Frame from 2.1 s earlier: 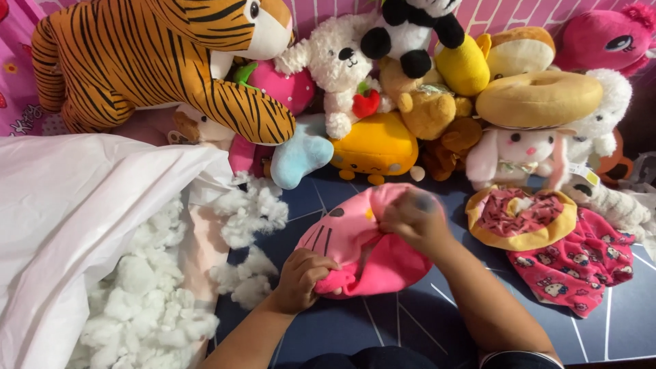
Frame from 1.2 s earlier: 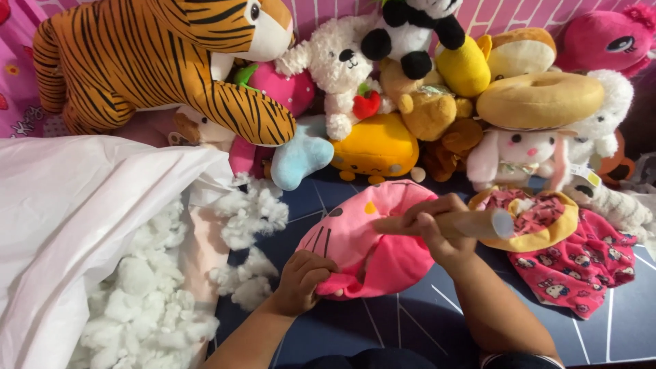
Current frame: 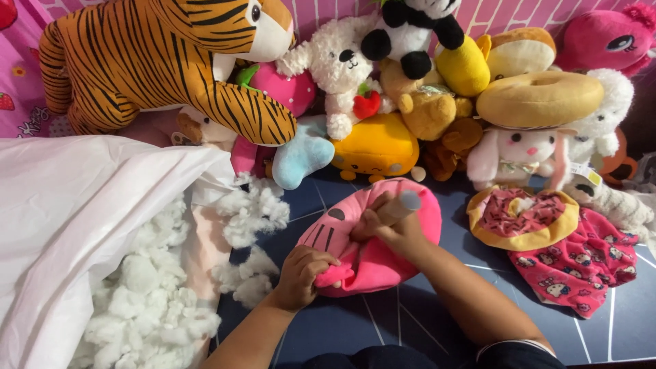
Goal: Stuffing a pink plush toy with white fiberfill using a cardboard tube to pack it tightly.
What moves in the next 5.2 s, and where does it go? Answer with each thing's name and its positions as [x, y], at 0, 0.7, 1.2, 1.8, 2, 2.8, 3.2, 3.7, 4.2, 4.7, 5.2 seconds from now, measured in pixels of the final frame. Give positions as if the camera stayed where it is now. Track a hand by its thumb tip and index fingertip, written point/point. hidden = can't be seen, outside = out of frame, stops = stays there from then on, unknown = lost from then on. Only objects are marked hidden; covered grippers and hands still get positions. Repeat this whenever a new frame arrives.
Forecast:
brown cardboard tube: [390, 214] [460, 214] [431, 226] [380, 228] [404, 232] [377, 238] [381, 236] [386, 222] [386, 193] [389, 191] [381, 214]
right hand: [369, 213]/[372, 215] [427, 205]/[427, 208] [398, 228]/[399, 222] [362, 234]/[359, 233] [379, 229]/[378, 229] [352, 242]/[356, 242] [362, 241]/[363, 236] [365, 222]/[368, 220] [369, 200]/[380, 216] [372, 199]/[384, 212] [363, 221]/[366, 221]

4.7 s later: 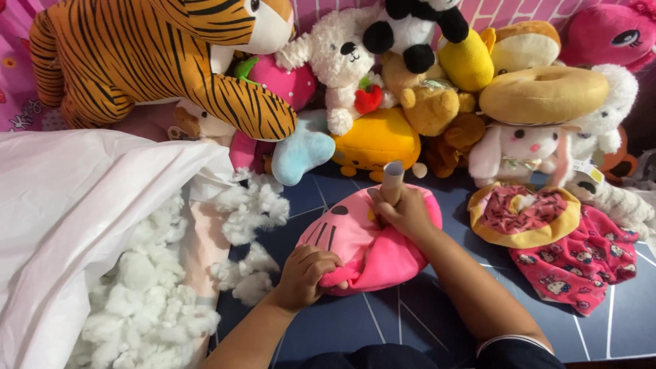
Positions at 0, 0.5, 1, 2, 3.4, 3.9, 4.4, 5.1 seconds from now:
brown cardboard tube: [391, 189] [383, 212] [402, 214] [424, 227] [432, 213] [443, 221] [423, 230] [391, 216]
right hand: [374, 197]/[386, 210] [365, 219]/[368, 219] [379, 215]/[379, 214] [398, 220]/[392, 223] [400, 211]/[408, 206] [410, 216]/[400, 218] [393, 228]/[391, 228] [372, 221]/[376, 218]

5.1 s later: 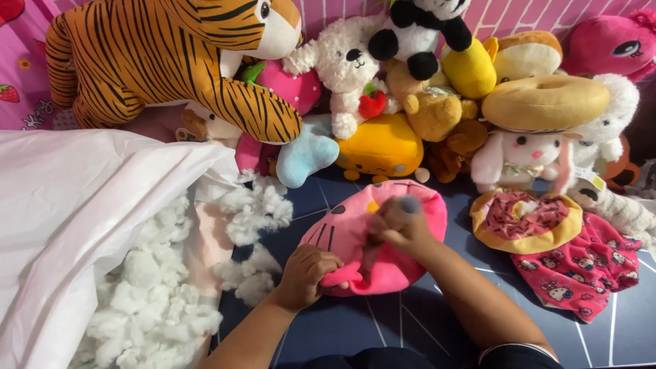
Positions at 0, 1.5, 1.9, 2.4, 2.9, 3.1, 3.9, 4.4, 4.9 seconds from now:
pink Hello Kitty plush: [369, 240] [371, 239] [371, 240] [371, 237] [372, 235] [372, 238] [372, 239] [382, 245] [374, 244]
brown cardboard tube: [394, 217] [433, 208] [417, 204] [417, 235] [413, 238] [391, 227] [389, 228] [471, 223] [417, 259]
left hand: [350, 285]/[336, 269] [348, 282]/[335, 270] [348, 282]/[335, 269] [348, 282]/[335, 267] [348, 281]/[335, 267] [349, 275]/[336, 267] [353, 282]/[337, 266] [366, 280]/[364, 263] [322, 259]/[325, 255]
right hand: [375, 222]/[379, 219] [401, 209]/[423, 213] [398, 207]/[414, 216] [382, 233]/[382, 234] [384, 238]/[382, 235] [368, 230]/[365, 233] [368, 236]/[361, 236] [447, 235]/[452, 222] [425, 271]/[414, 258]

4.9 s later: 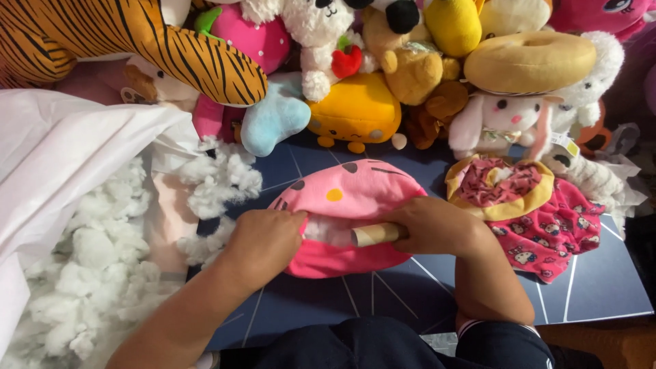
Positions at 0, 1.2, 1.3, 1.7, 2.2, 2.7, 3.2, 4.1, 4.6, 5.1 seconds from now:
pink Hello Kitty plush: [346, 217] [373, 194] [375, 211] [375, 228] [385, 218] [372, 219] [371, 223] [371, 217] [358, 212] [355, 193]
brown cardboard tube: [390, 233] [454, 235] [484, 238] [405, 206] [368, 231] [408, 187] [426, 170] [412, 166] [429, 168] [359, 228]
left hand: [293, 233]/[296, 229] [320, 248]/[321, 248] [333, 266]/[325, 273] [378, 305]/[385, 298] [361, 251]/[352, 241] [359, 245]/[352, 238] [357, 247]/[353, 239] [345, 231]/[332, 225] [324, 235]/[289, 191] [357, 275]/[366, 279]
right hand: [398, 245]/[387, 231] [447, 243]/[437, 206] [462, 251]/[467, 218] [393, 194]/[381, 171] [342, 229]/[339, 207] [388, 181]/[390, 157] [412, 163]/[417, 141] [397, 156]/[406, 136] [423, 158]/[432, 135] [350, 224]/[343, 200]

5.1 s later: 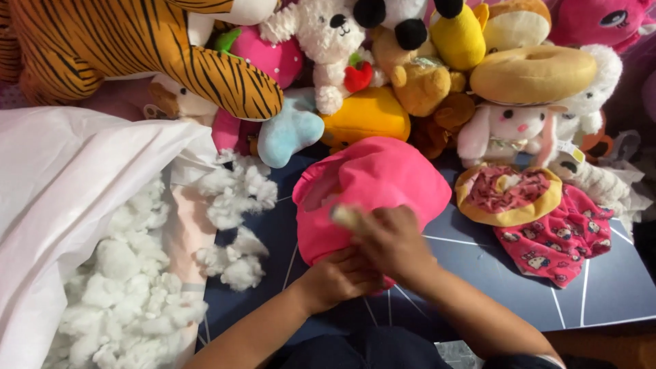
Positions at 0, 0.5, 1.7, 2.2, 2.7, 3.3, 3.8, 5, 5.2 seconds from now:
pink Hello Kitty plush: [369, 200] [365, 206] [368, 199] [363, 215] [369, 202] [363, 213] [364, 212] [361, 215] [361, 216]
brown cardboard tube: [374, 234] [378, 219] [382, 224] [412, 183] [373, 221] [392, 198] [393, 196] [413, 182] [418, 175]
left hand: [373, 281]/[382, 284] [356, 274]/[378, 279] [341, 255]/[365, 252] [333, 255]/[362, 254] [332, 257]/[357, 257] [332, 259]/[359, 258] [329, 258]/[358, 256] [333, 269]/[359, 246] [338, 244]/[314, 196]
right hand: [365, 230]/[358, 207] [358, 216]/[360, 192] [360, 224]/[350, 201] [387, 173]/[388, 156] [350, 219]/[343, 197] [372, 193]/[373, 175] [368, 191]/[355, 167] [392, 169]/[398, 154] [394, 169]/[414, 149]

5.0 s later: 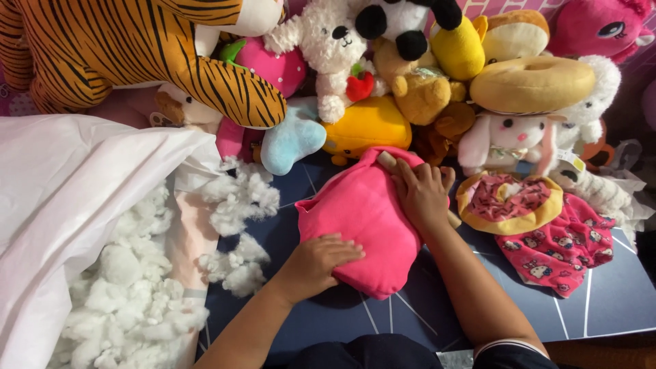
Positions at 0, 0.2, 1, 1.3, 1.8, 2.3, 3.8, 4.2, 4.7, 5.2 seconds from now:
pink Hello Kitty plush: [364, 220] [364, 222] [368, 207] [356, 201] [347, 195] [358, 209] [360, 224] [361, 218] [367, 218] [363, 224]
brown cardboard tube: [416, 189] [421, 182] [503, 214] [370, 203] [413, 191] [407, 236] [401, 194] [451, 231] [387, 234] [372, 214]
left hand: [336, 274]/[362, 251] [342, 249]/[318, 201] [328, 254]/[327, 255] [320, 251]/[305, 247] [309, 221]/[298, 193] [311, 239]/[310, 222] [298, 235]/[304, 231] [298, 253]/[309, 230] [310, 259]/[324, 229] [315, 259]/[323, 230]
right hand: [395, 175]/[401, 160] [397, 176]/[417, 155] [533, 223]/[537, 190] [361, 220]/[364, 204] [418, 193]/[427, 173] [403, 244]/[399, 224] [393, 206]/[389, 198] [458, 234]/[467, 222] [366, 243]/[373, 231] [358, 222]/[356, 224]

